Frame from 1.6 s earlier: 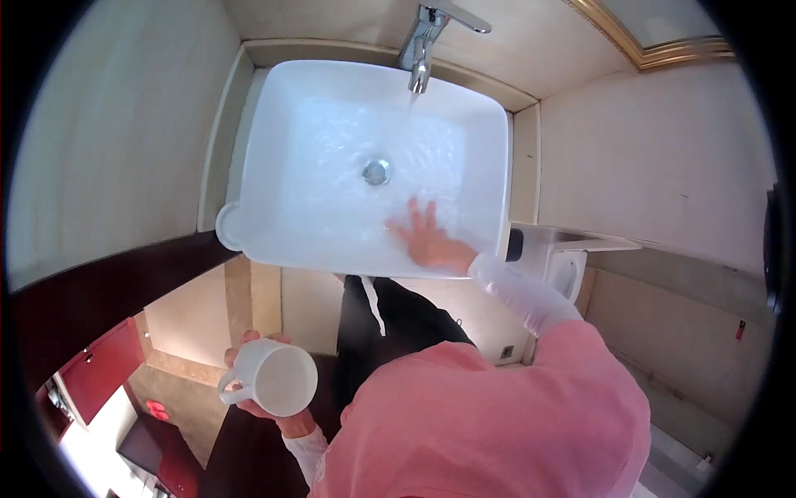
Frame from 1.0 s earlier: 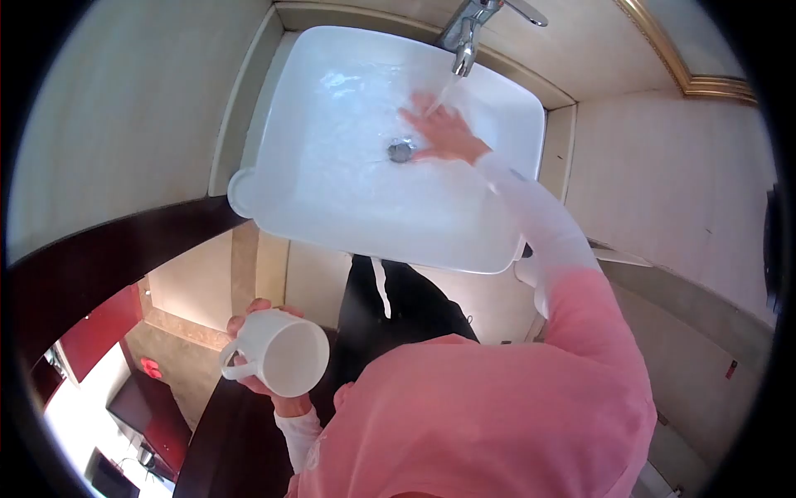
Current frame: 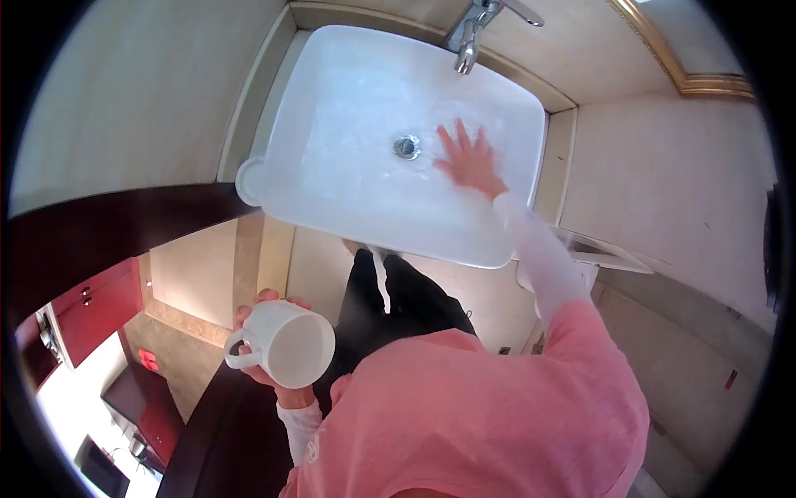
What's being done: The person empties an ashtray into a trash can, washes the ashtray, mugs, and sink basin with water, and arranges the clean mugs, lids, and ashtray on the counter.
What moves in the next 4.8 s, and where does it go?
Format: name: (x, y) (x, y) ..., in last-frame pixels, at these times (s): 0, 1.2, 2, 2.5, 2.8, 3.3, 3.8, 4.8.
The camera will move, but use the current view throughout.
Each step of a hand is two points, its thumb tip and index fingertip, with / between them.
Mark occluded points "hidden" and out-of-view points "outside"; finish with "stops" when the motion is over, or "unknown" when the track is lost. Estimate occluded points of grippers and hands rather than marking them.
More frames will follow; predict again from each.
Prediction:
white ceramic mug: (289, 344) (351, 442) (317, 405) (298, 376) (328, 377) (356, 386) (331, 353) (270, 286)
left hand: (238, 353)/(250, 320) (295, 475)/(291, 417) (268, 423)/(270, 383) (257, 393)/(262, 367) (290, 392)/(295, 368) (314, 409)/(322, 374) (279, 361)/(301, 326) (227, 282)/(245, 251)
right hand: (432, 165)/(438, 129) (451, 160)/(460, 147) (364, 245)/(355, 224) (400, 267)/(392, 246) (409, 285)/(395, 259) (360, 271)/(351, 231) (488, 270)/(487, 250) (498, 197)/(499, 169)

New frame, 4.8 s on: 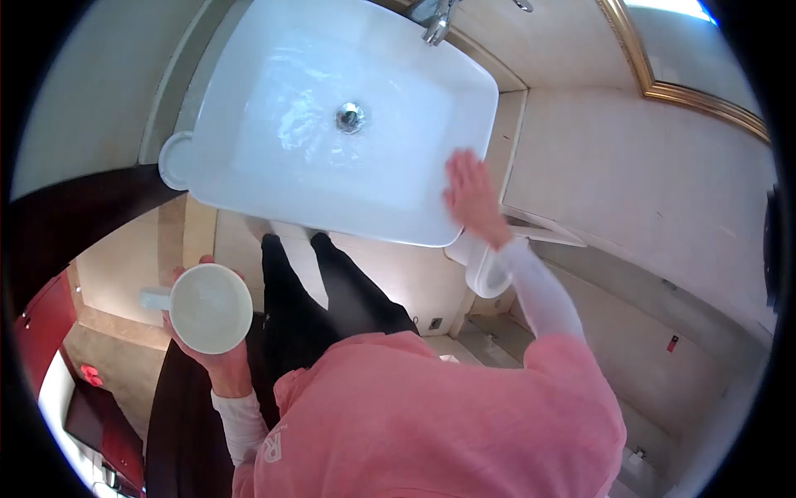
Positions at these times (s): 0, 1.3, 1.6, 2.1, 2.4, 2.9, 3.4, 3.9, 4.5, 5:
white ceramic mug: (209, 308) (203, 346) (153, 368) (103, 354) (93, 337) (91, 305) (115, 311) (108, 318) (102, 307) (110, 295)
left hand: (160, 310)/(175, 267) (154, 351)/(166, 307) (113, 367)/(119, 328) (65, 349)/(80, 310) (56, 322)/(70, 292) (54, 293)/(75, 263) (73, 297)/(96, 272) (69, 308)/(87, 279) (64, 292)/(84, 263) (71, 278)/(93, 255)
right hand: (450, 188)/(454, 159) (405, 259)/(409, 239) (219, 219)/(233, 200) (207, 4)/outside (187, 37)/(222, 10) (246, 31)/outside (254, 15)/outside (260, 19)/outside (243, 9)/outside (249, 22)/outside

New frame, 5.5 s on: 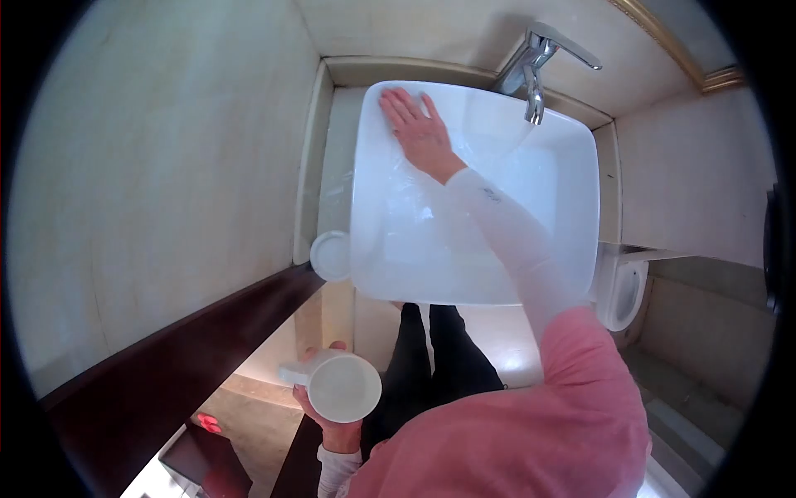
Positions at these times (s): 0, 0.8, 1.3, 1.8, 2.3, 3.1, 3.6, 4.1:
white ceramic mug: (341, 386) (358, 373) (380, 377) (425, 342) (439, 334) (430, 340) (417, 341) (406, 364)
left hand: (291, 381)/(312, 353) (315, 374)/(334, 345) (333, 380)/(351, 350) (382, 346)/(395, 319) (402, 336)/(412, 312) (397, 340)/(407, 319) (386, 342)/(395, 318) (376, 366)/(383, 341)
right hand: (401, 133)/(387, 102) (503, 166)/(499, 139) (512, 154)/(498, 129) (488, 140)/(466, 128) (500, 154)/(480, 140) (565, 185)/(550, 170) (542, 172)/(522, 157) (543, 217)/(535, 198)

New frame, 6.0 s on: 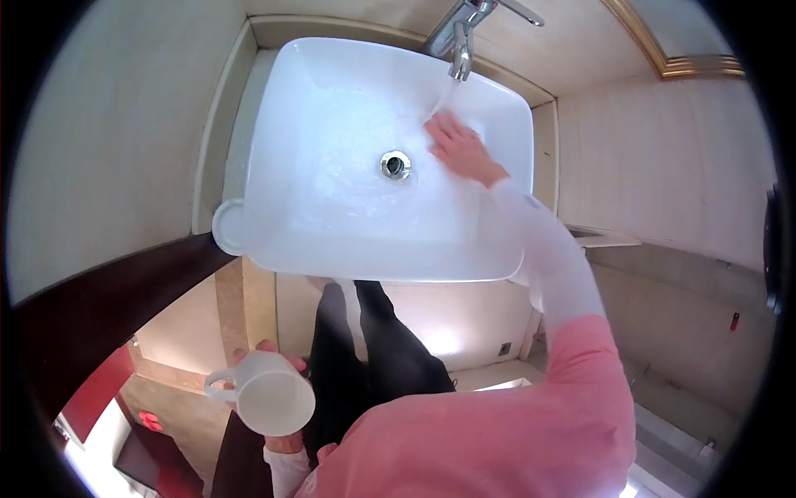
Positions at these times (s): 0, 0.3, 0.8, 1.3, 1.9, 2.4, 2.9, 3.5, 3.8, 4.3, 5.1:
white ceramic mug: (272, 393) (276, 405) (285, 462) (305, 420) (359, 311) (361, 302) (377, 309) (349, 402) (319, 456) outside outside
left hand: (224, 385)/(240, 352) (216, 394)/(235, 355) (216, 461)/(232, 415) (224, 408)/(255, 358) (296, 296)/(322, 252) (304, 289)/(328, 249) (320, 300)/(340, 252) (272, 402)/(294, 344) (258, 457)/(267, 426) outside outside
right hand: (431, 150)/(426, 124) (403, 213)/(390, 195) (448, 70)/(445, 79) (468, 80)/(479, 99) (697, 181)/(684, 160) (659, 149)/(628, 145) (518, 89)/(474, 106) (435, 78)/(436, 92) (435, 85)/(435, 94) (438, 100)/(447, 113) (441, 118)/(433, 122)

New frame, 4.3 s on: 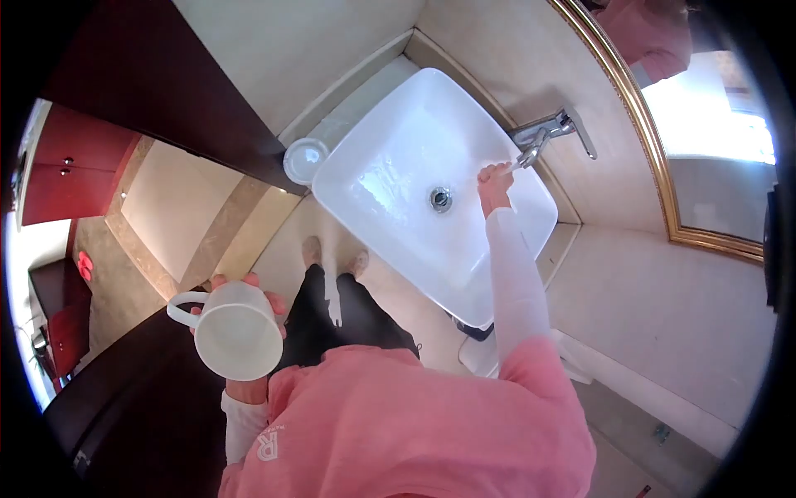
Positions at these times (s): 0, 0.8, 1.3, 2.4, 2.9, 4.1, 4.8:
white ceramic mug: (238, 331) (136, 359) (120, 321) (87, 270) (266, 313) (214, 313) (438, 188)
round white ashtray: (306, 161) (306, 161) (306, 161) (284, 165) (496, 179) (489, 179) (518, 227)
left hand: (192, 312)/(220, 278) (102, 352)/(114, 318) (94, 316)/(104, 287) (67, 271)/(86, 230) (242, 317)/(298, 263) (183, 296)/(220, 261) (426, 166)/(442, 177)
right hand: (498, 156)/(498, 167) (494, 165)/(487, 165) (321, 130)/(325, 122) (275, 155)/(282, 134) (515, 203)/(524, 197) (500, 179)/(491, 166) (533, 223)/(524, 213)

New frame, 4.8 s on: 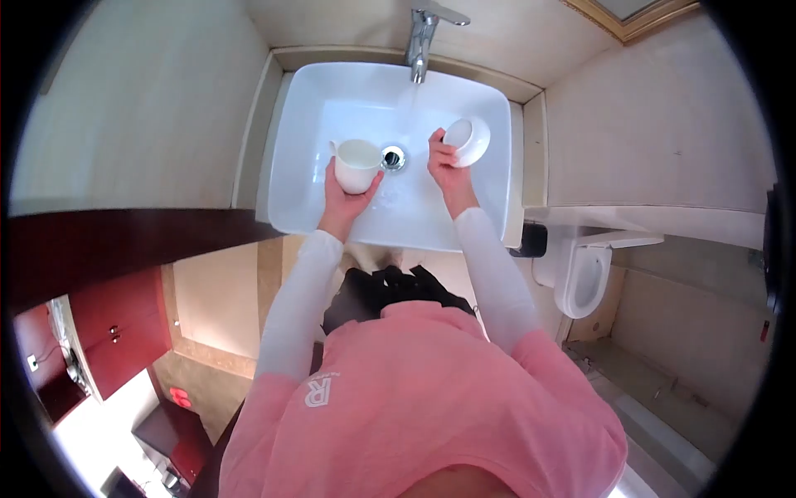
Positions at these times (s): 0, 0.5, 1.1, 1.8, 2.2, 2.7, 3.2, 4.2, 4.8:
white ceramic mug: (357, 166) (399, 99) (413, 112) (344, 186) (257, 266) (187, 437) (183, 485) (151, 467) (140, 455)
round white ashtray: (465, 141) (496, 150) (482, 137) (456, 107) (433, 118) (251, 356) (141, 416) (109, 405) (85, 397)
chrome faucet lever: (445, 14) (445, 14) (445, 14) (454, 19) (429, 31) (392, 86) (392, 86) hidden hidden
left hand: (332, 158)/(356, 154) (379, 88)/(395, 90) (417, 108)/(400, 96) (362, 178)/(336, 161) (279, 268)/(245, 264) (198, 433)/(182, 439) (185, 479)/(180, 489) (151, 465)/(152, 471) (141, 462)/(141, 456)
right hand: (461, 133)/(443, 131) (487, 138)/(474, 134) (496, 132)/(492, 124) (465, 85)/(481, 38) (436, 105)/(439, 62) (248, 352)/(222, 347) (135, 416)/(135, 409) (103, 402)/(103, 403) (81, 394)/(79, 390)

